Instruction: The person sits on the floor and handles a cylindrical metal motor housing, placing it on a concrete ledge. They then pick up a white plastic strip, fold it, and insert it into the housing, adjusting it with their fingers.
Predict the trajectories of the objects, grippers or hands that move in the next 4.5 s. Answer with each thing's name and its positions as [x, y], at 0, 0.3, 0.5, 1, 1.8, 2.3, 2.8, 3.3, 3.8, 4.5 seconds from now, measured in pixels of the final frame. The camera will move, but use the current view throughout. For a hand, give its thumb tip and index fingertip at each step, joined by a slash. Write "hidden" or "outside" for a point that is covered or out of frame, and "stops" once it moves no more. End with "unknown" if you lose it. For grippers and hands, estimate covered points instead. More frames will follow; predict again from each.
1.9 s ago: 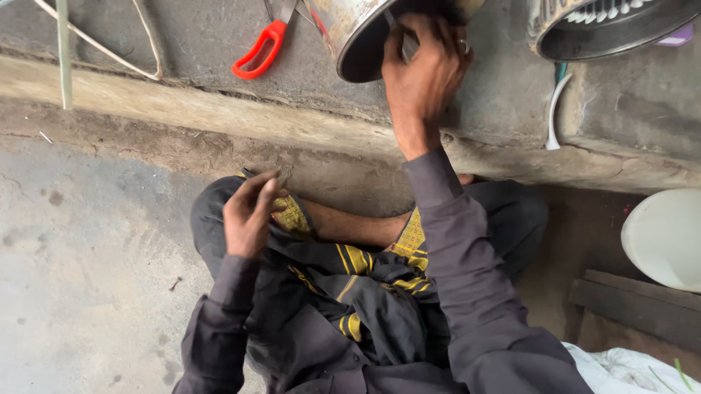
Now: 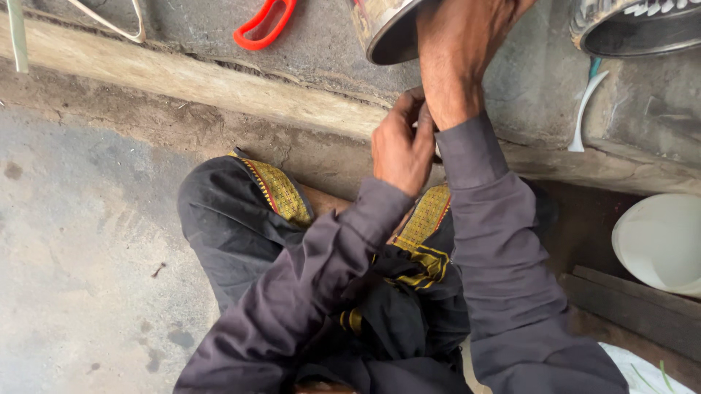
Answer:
cylindrical metal motor housing: hidden [399, 13] [406, 6] [403, 1] [394, 2] [402, 0] outside stops
white plastic strip: hidden hidden hidden outside outside [478, 1] [507, 107] [512, 104] [505, 82] outside
left hand: [429, 107]/[428, 93] [435, 83]/[419, 42] [430, 65]/[416, 19] [433, 47]/outside [425, 48]/outside [435, 43]/outside [480, 79]/[472, 72] [481, 92]/[479, 70] [481, 45]/[477, 44] [439, 104]/[438, 60]

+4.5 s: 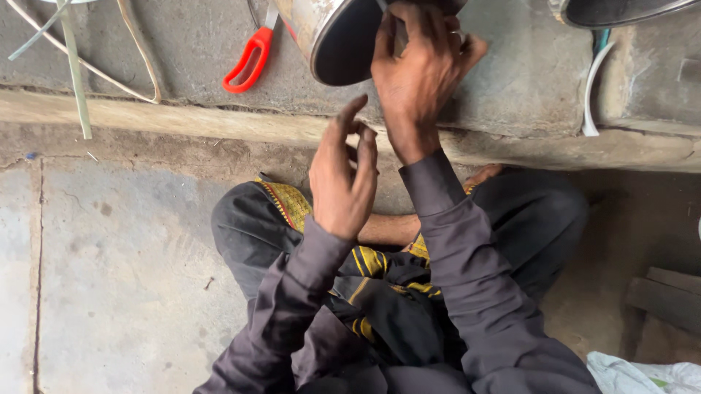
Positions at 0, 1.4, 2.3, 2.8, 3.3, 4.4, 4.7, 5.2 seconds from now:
cylindrical metal motor housing: [350, 31] [350, 31] [350, 48] [350, 52] [353, 53] [340, 79] stops
white plastic strip: [383, 7] [379, 13] hidden hidden hidden [391, 27] [387, 36] [386, 41]
left hand: [368, 136]/[358, 99] [368, 148]/[357, 113] [395, 148]/[415, 145] [407, 92]/[386, 74] [390, 68]/[391, 62] [289, 249]/[300, 233] [276, 258]/[285, 242] [276, 256]/[287, 240]
right hand: [388, 18]/[397, 17] [384, 24]/[390, 15] [382, 33]/[386, 20] [401, 8]/outside [391, 25]/[409, 8] [381, 28]/[395, 29] [394, 34]/[395, 18] [391, 43]/[395, 27]

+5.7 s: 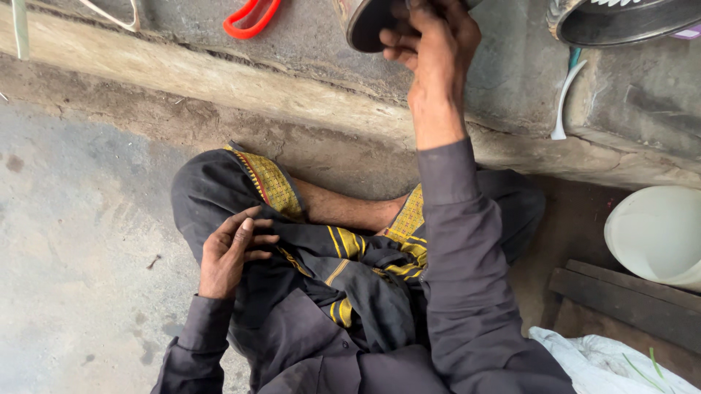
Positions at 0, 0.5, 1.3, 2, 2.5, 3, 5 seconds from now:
right hand: [420, 3]/outside [414, 8]/outside [436, 3]/[434, 19] [453, 4]/[433, 2] unknown

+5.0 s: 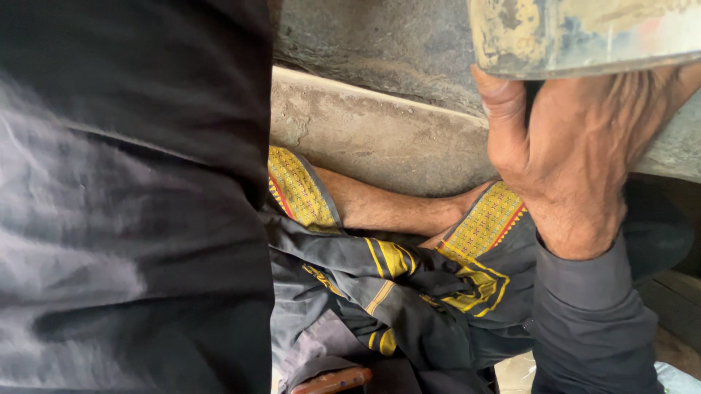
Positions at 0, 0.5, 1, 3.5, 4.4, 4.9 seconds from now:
right hand: [509, 106]/[589, 34] [563, 94]/outside outside outside [644, 258]/[606, 171] outside/[651, 138]

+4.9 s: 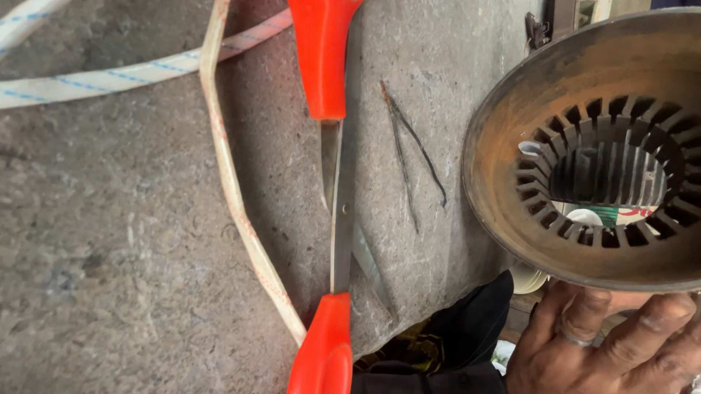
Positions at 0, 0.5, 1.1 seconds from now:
cylindrical metal motor housing: [600, 159] [627, 127] [631, 177]
right hand: [569, 310]/[596, 306] [598, 297]/[658, 284] [588, 333]/[648, 326]

